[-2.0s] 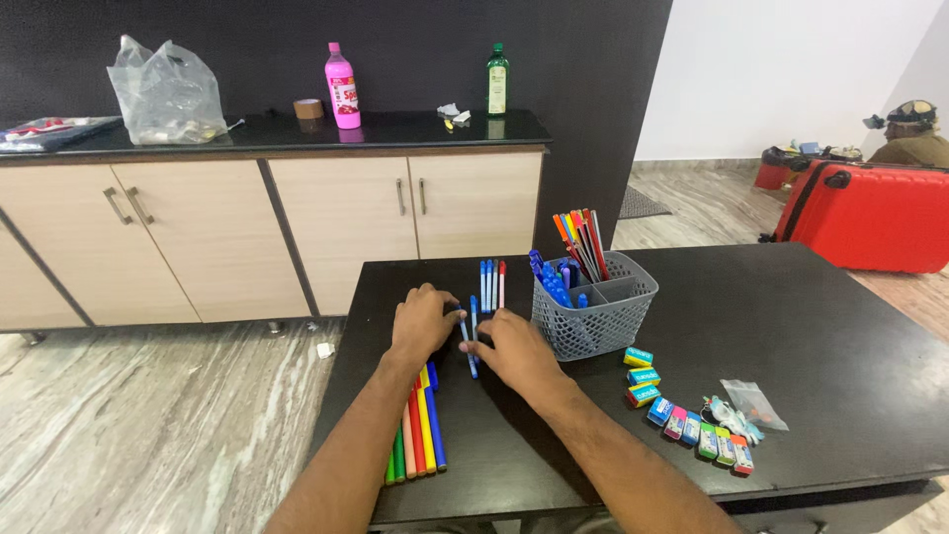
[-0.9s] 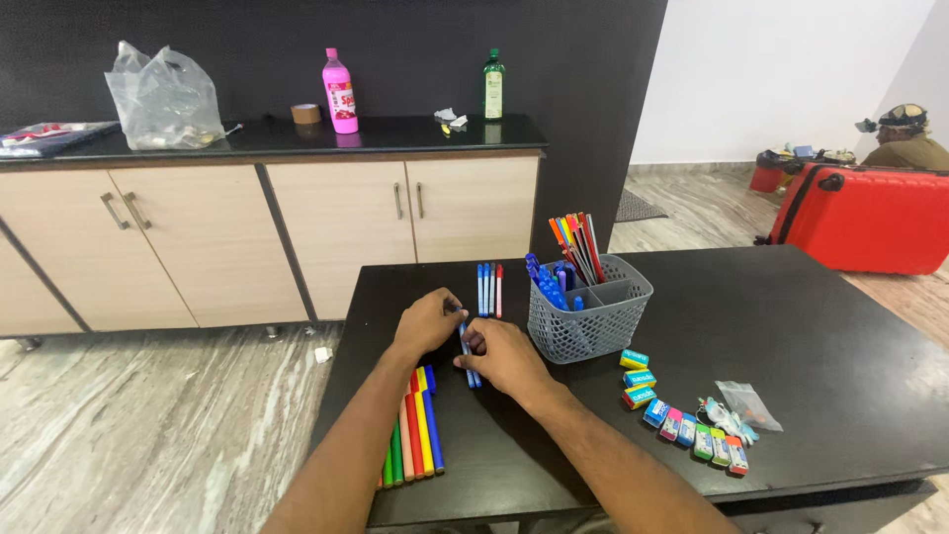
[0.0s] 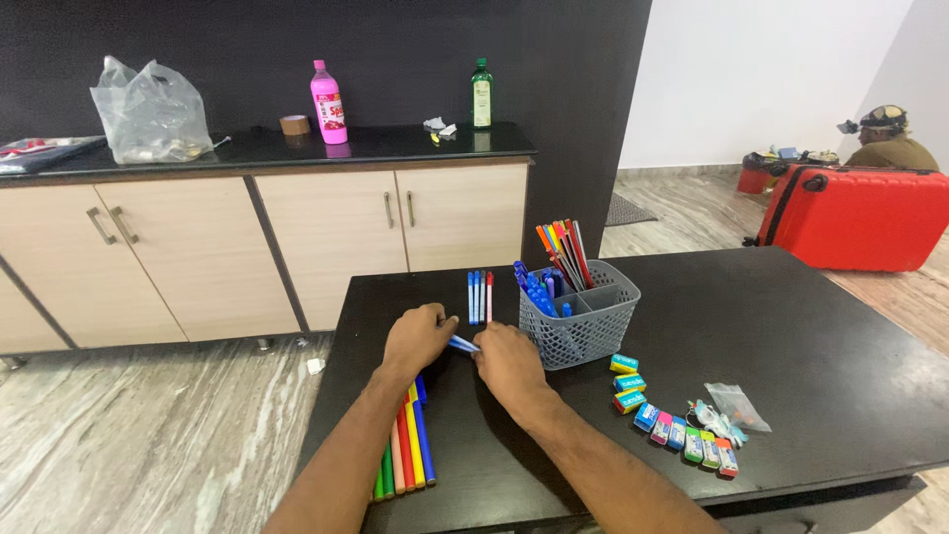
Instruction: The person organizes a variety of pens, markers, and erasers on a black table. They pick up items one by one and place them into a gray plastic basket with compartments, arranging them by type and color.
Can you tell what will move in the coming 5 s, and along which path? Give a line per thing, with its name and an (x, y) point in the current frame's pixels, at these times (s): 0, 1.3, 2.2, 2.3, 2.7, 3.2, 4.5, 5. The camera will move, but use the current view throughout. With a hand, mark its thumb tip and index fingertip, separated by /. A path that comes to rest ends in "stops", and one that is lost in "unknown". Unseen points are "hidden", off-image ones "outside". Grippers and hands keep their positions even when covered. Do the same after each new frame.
first pair of blue pens: (464, 344) (550, 270) (557, 280) (548, 295) (548, 295) (548, 295) hidden hidden
second pair of blue pens: (474, 297) (474, 297) (474, 297) (474, 297) (474, 297) (474, 297) (456, 323) (444, 331)
left hand: (456, 318)/(440, 331) (412, 273)/(420, 299) (414, 274)/(422, 301) (414, 275)/(422, 300) (414, 275)/(421, 301) (408, 274)/(416, 295) (434, 308)/(430, 309) (446, 324)/(434, 315)
right hand: (475, 354)/(479, 351) (546, 295)/(556, 284) (551, 296)/(562, 281) (548, 297)/(556, 279) (573, 278)/(571, 277) (444, 336)/(441, 308) (437, 360)/(448, 353) (439, 370)/(439, 365)

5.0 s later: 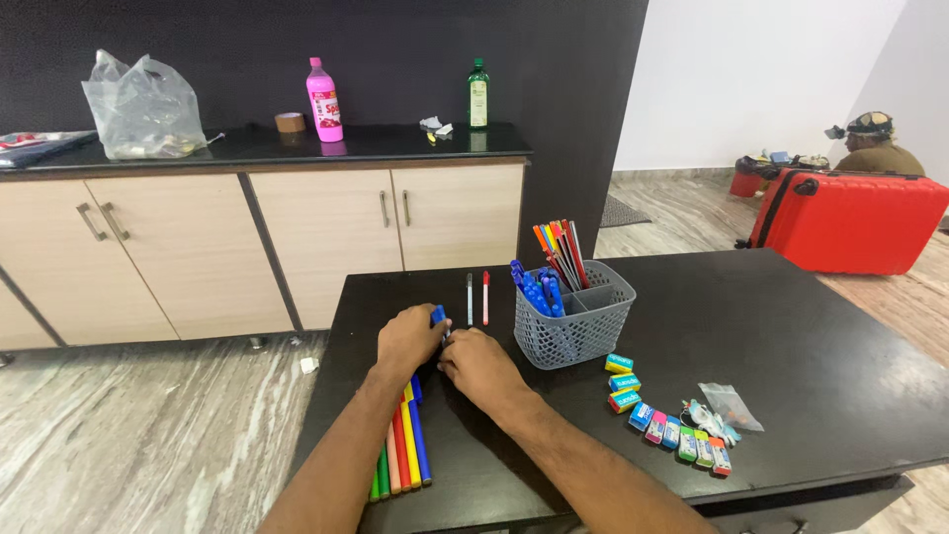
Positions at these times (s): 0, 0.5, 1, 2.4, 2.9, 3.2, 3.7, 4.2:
second pair of blue pens: (443, 329) (440, 335) (443, 341) (440, 302) (455, 320) (472, 297) (595, 259) (558, 294)
left hand: (447, 322)/(435, 314) (445, 321)/(428, 317) (437, 312)/(421, 301) (422, 266)/(421, 261) (448, 280)/(450, 275) (388, 249)/(426, 264) (388, 257)/(418, 286) (385, 259)/(416, 286)
right hand: (441, 368)/(440, 363) (442, 368)/(442, 363) (443, 363)/(447, 346) (451, 324)/(452, 309) (444, 315)/(444, 304) (468, 299)/(469, 276) (585, 254)/(598, 247) (553, 278)/(570, 252)

